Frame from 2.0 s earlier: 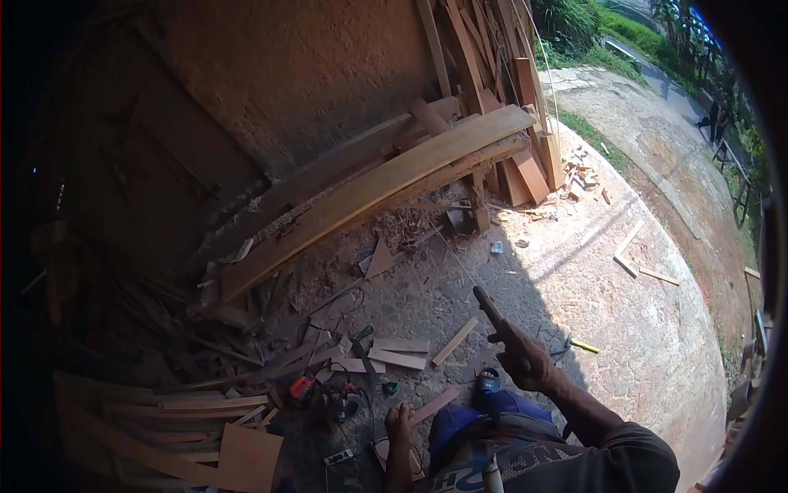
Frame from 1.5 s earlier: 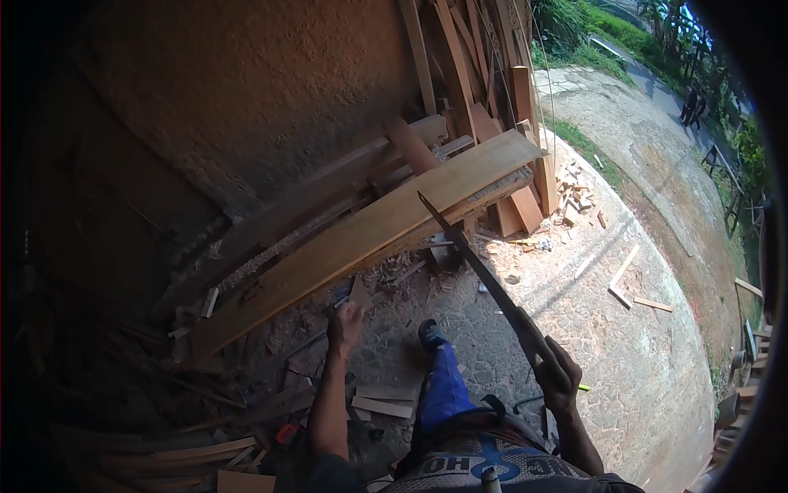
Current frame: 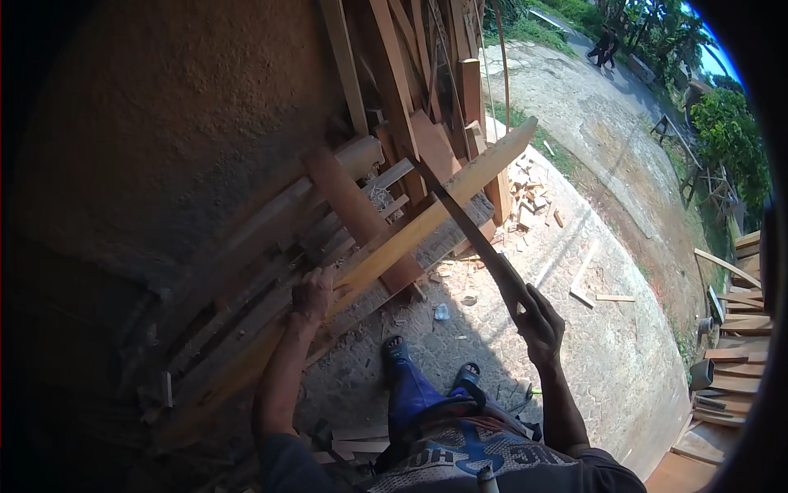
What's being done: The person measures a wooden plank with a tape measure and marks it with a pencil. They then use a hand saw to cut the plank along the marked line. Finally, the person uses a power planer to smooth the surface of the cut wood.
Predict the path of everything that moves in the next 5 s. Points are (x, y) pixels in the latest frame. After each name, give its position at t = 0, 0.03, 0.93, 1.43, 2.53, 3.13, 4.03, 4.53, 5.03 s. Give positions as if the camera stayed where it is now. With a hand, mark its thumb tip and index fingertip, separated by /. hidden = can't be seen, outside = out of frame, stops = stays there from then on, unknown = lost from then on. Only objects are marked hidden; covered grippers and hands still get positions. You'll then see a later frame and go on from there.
hand saw: (483, 249) (481, 249) (483, 256) (491, 260) (459, 287) (433, 247) (436, 226) (428, 221) (423, 221)
long yellowish wooden plank: (369, 267) (369, 267) (304, 316) (316, 304) (368, 255) (356, 261) (362, 263) (362, 262) (355, 261)
left hand: (352, 290)/(329, 282) (350, 291)/(327, 283) (410, 250)/(394, 244) (416, 249)/(401, 242) (392, 225)/(370, 237) (390, 241)/(370, 225) (404, 242)/(388, 229) stops
right hand: (517, 318)/(524, 292) (516, 320)/(523, 294) (535, 332)/(538, 304) (540, 338)/(542, 304) (489, 354)/(499, 324) (455, 305)/(461, 272) (456, 273)/(464, 241) (451, 270)/(455, 241) (446, 272)/(451, 242)

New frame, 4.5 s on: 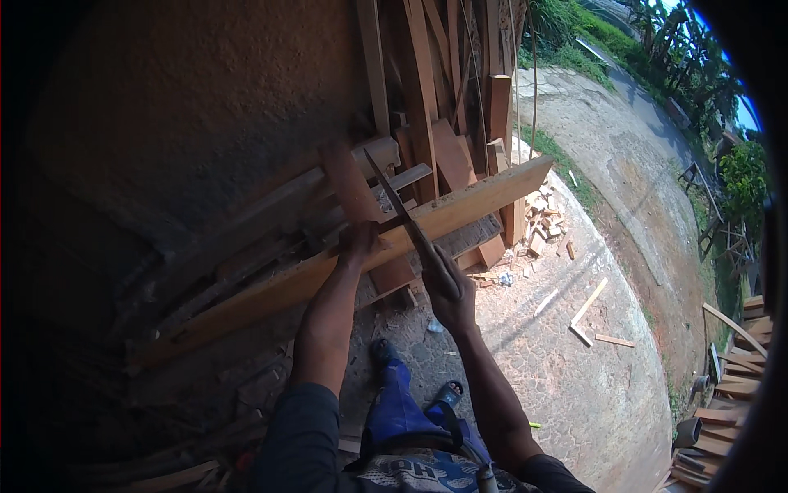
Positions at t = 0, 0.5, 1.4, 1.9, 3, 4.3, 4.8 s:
hand saw: (411, 226) (405, 225) (427, 293) (427, 289) (404, 226) (431, 307) (433, 309)
long yellowish wooden plank: (348, 259) (341, 257) (335, 266) (334, 268) (335, 265) (328, 272) (322, 270)
left hand: (391, 247)/(377, 232) (389, 245)/(376, 231) (381, 244)/(370, 233) (382, 247)/(370, 237) (389, 247)/(377, 233) (378, 249)/(365, 235) (376, 246)/(364, 235)
right hand: (427, 278)/(436, 250) (421, 279)/(432, 250) (456, 367)/(457, 342) (457, 363)/(461, 337) (417, 274)/(427, 246) (460, 386)/(470, 357) (464, 391)/(471, 364)

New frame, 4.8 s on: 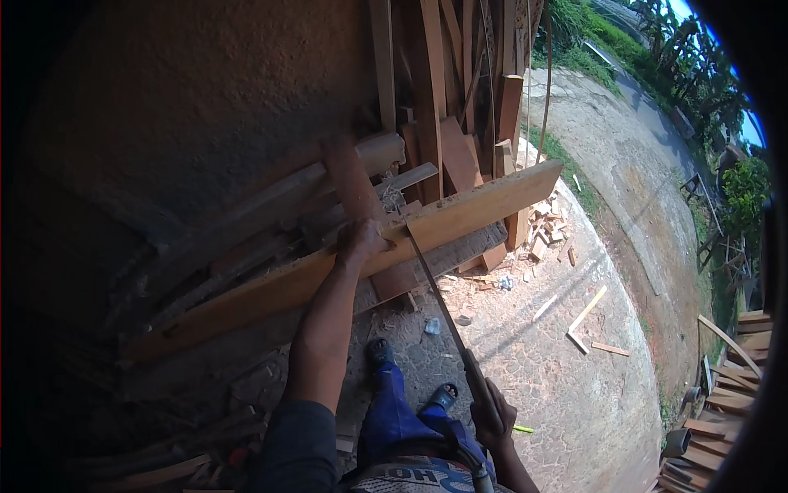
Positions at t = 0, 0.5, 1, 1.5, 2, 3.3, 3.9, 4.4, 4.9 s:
hand saw: (449, 320) (452, 315) (446, 300) (437, 282) (434, 279) (441, 273) (430, 240) (434, 244) (434, 250)
long yellowish wooden plank: (335, 267) (339, 266) (339, 264) (338, 265) (337, 265) (346, 261) stops
left hand: (393, 246)/(382, 234) (400, 251)/(387, 233) (398, 241)/(386, 226) (397, 244)/(385, 229) (397, 242)/(384, 230) (405, 244)/(390, 231) stops
right hand: (473, 407)/(483, 381) (475, 396)/(482, 371) (468, 370)/(475, 345) (456, 351)/(464, 324) (452, 344)/(459, 317) (451, 324)/(461, 298) (435, 283)/(445, 255) (437, 283)/(447, 256) (437, 288)/(448, 261)

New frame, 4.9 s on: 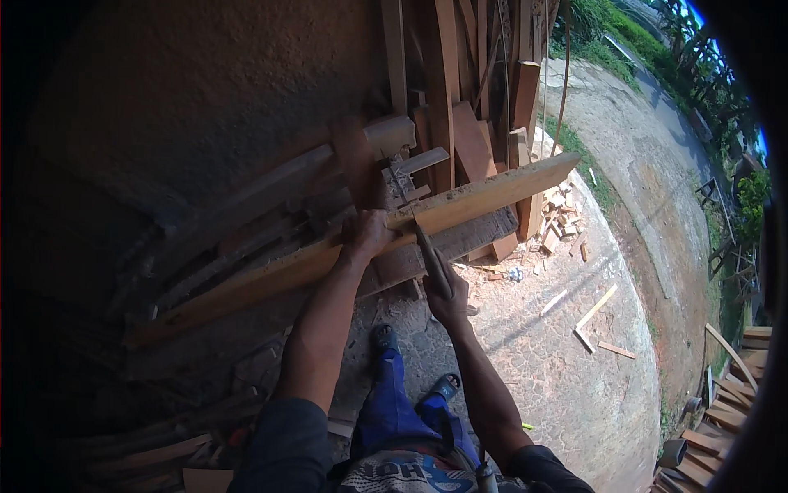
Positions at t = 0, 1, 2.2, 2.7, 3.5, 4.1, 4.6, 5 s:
hand saw: (422, 240) (427, 263) (424, 268) (424, 261) (433, 312) (448, 318) (431, 299) (442, 315)
long yellowish wooden plank: (339, 254) (334, 255) (331, 256) (334, 256) (323, 256) (335, 244) (319, 256) (322, 254)
left hand: (400, 235)/(385, 222) (398, 237)/(381, 224) (395, 237)/(379, 224) (393, 235)/(379, 224) (383, 238)/(368, 225) (395, 230)/(380, 220) (387, 236)/(370, 223) (388, 239)/(372, 225)
right hand: (426, 280)/(437, 251) (437, 309)/(444, 281) (430, 312)/(439, 285) (430, 300)/(438, 273) (449, 375)/(459, 348) (456, 377)/(465, 352) (438, 358)/(450, 329) (447, 383)/(459, 356)

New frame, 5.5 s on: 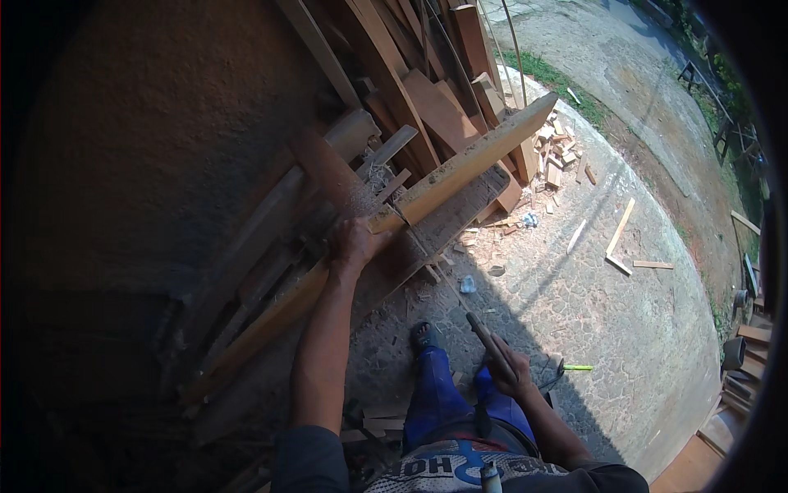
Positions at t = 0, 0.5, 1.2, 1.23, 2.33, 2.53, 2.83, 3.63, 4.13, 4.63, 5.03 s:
hand saw: (457, 296) (448, 277) (438, 194) (425, 183) (378, 163) stops
long yellowish wooden plank: (326, 271) (287, 307) (296, 306) (299, 306) (256, 350) (264, 342) (267, 341) (263, 366) (265, 385) (250, 392) (251, 367)
left hand: (387, 235)/(367, 228) (387, 234)/(366, 228) (399, 235)/(385, 229) (401, 234)/(388, 229) (395, 235)/(390, 236) (379, 261)/(334, 259) (330, 317)/(344, 304) (303, 352)/(320, 330) (292, 390)/(295, 378) (313, 375)/(313, 351) (407, 309)/(398, 301)
right hand: (481, 353)/(484, 325) (473, 322)/(477, 295) (488, 272)/(481, 251) (482, 263)/(471, 245) (404, 244)/(377, 218) (412, 241)/(384, 227) (416, 242)/(390, 230) (371, 257)/(357, 249) (319, 308)/(319, 313) (285, 309)/(278, 313) (279, 273)/(275, 276)

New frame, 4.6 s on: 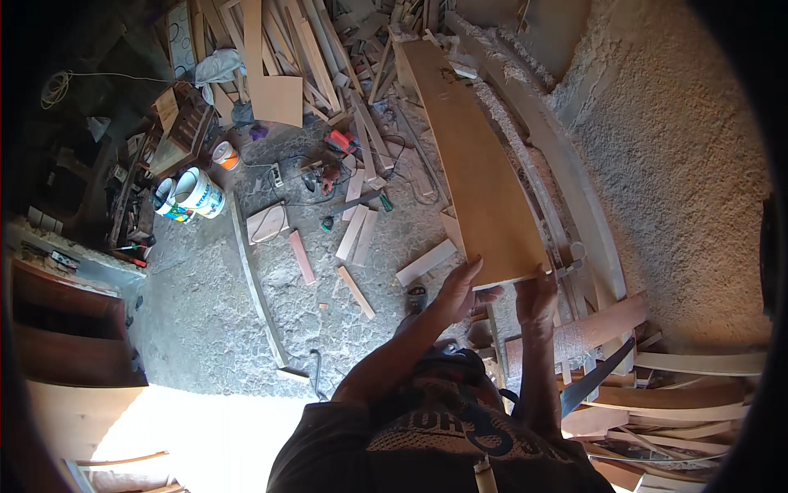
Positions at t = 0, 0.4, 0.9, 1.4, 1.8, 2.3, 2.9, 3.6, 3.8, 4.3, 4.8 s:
long yellowish wooden plank: (480, 173) (494, 174) (486, 173) (479, 165) (479, 165) (471, 165) (480, 109) (464, 141) (458, 154) (464, 146) (443, 123)
left hand: (478, 256)/(493, 259) (487, 359)/(492, 346) (443, 306)/(432, 314) (470, 221)/(483, 229) (484, 227)/(490, 225) (475, 254)/(477, 254) (430, 134)/(447, 118) (426, 190)/(444, 190) (434, 214)/(443, 215) (452, 192)/(446, 188) (472, 149)/(456, 143)
right hand: (545, 265)/(541, 248) (570, 266)/(567, 254) (554, 280)/(555, 271) (547, 276)/(547, 268) (549, 276)/(548, 269) (535, 275)/(532, 269) (541, 198)/(546, 166) (543, 228)/(518, 213) (519, 231)/(490, 228) (510, 242)/(505, 233) (496, 266)/(509, 246)

